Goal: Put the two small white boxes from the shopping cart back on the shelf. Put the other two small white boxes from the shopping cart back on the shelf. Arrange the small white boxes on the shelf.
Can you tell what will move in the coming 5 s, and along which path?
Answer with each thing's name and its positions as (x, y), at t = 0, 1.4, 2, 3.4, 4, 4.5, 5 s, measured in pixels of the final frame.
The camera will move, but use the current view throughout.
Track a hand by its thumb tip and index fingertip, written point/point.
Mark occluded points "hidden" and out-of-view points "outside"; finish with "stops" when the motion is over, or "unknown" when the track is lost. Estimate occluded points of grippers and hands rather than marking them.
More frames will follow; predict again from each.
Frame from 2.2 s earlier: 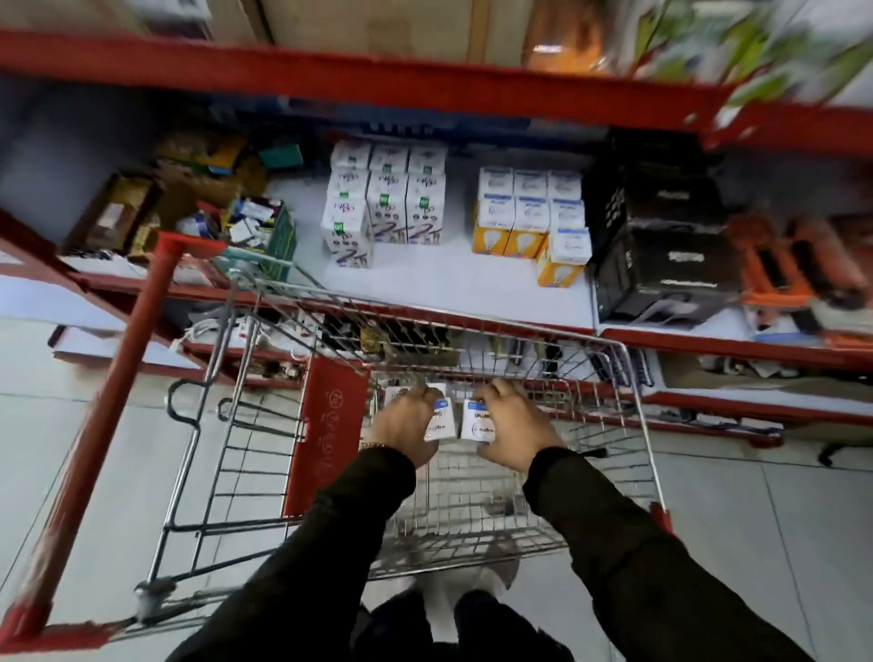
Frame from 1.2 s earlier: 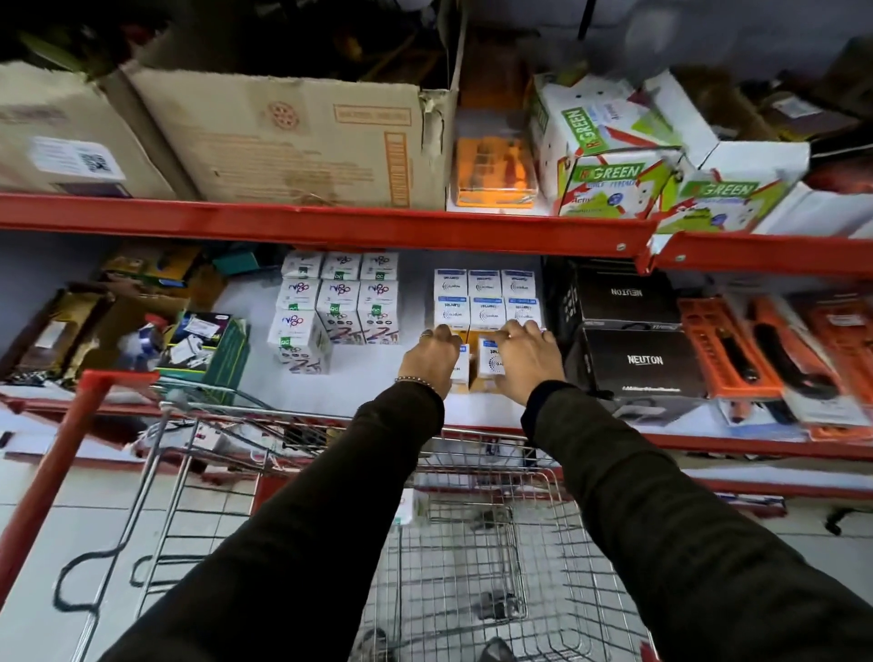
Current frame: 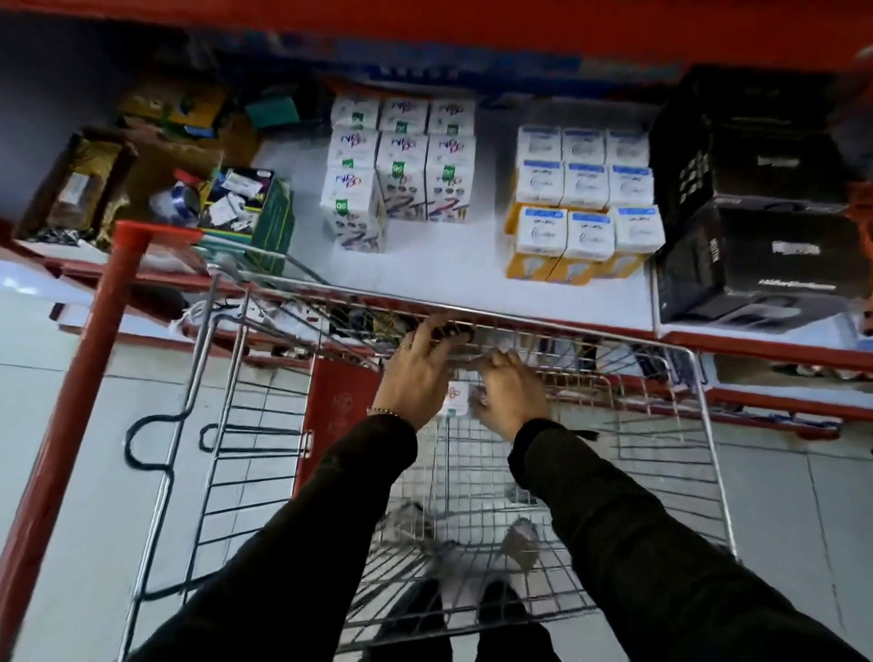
white Nigo box with green label: hidden (404, 368) (406, 222) (402, 224) (395, 211) stops
white Nigo box with green label: (456, 399) (469, 370) (457, 234) (451, 229) (445, 213) stops
left hand: (439, 371)/(455, 339) (398, 390)/(405, 335) (389, 241)/(408, 180) (401, 219)/(410, 239) (392, 203)/(403, 229) (423, 221)/(431, 251) (530, 241)/(524, 273)
right hand: (472, 402)/(474, 369) (455, 405)/(473, 333) (455, 268)/(462, 198) (460, 227)/(454, 232) (450, 216)/(443, 224) (492, 252)/(487, 266) (584, 242)/(572, 264)

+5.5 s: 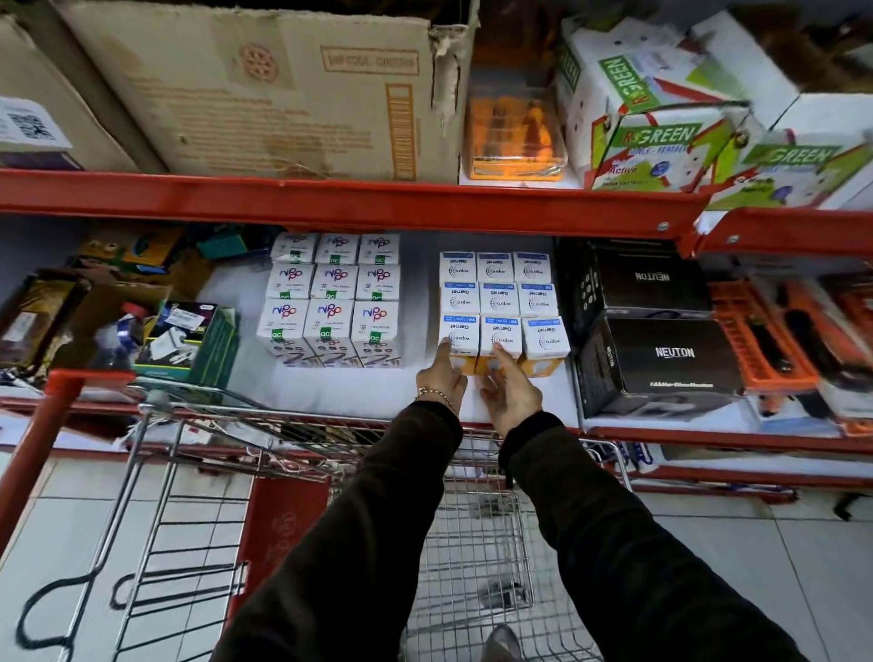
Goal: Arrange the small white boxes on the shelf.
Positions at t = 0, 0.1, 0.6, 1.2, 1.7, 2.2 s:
left hand: (453, 342)/(459, 364) (451, 339)/(457, 360) (465, 339)/(461, 368) (468, 341)/(438, 353) (559, 374)/(553, 383) (645, 383)/(610, 369)
right hand: (489, 347)/(488, 357) (489, 346)/(490, 357) (533, 354)/(525, 377) (547, 337)/(545, 350) (650, 415)/(641, 418) (696, 385)/(681, 389)

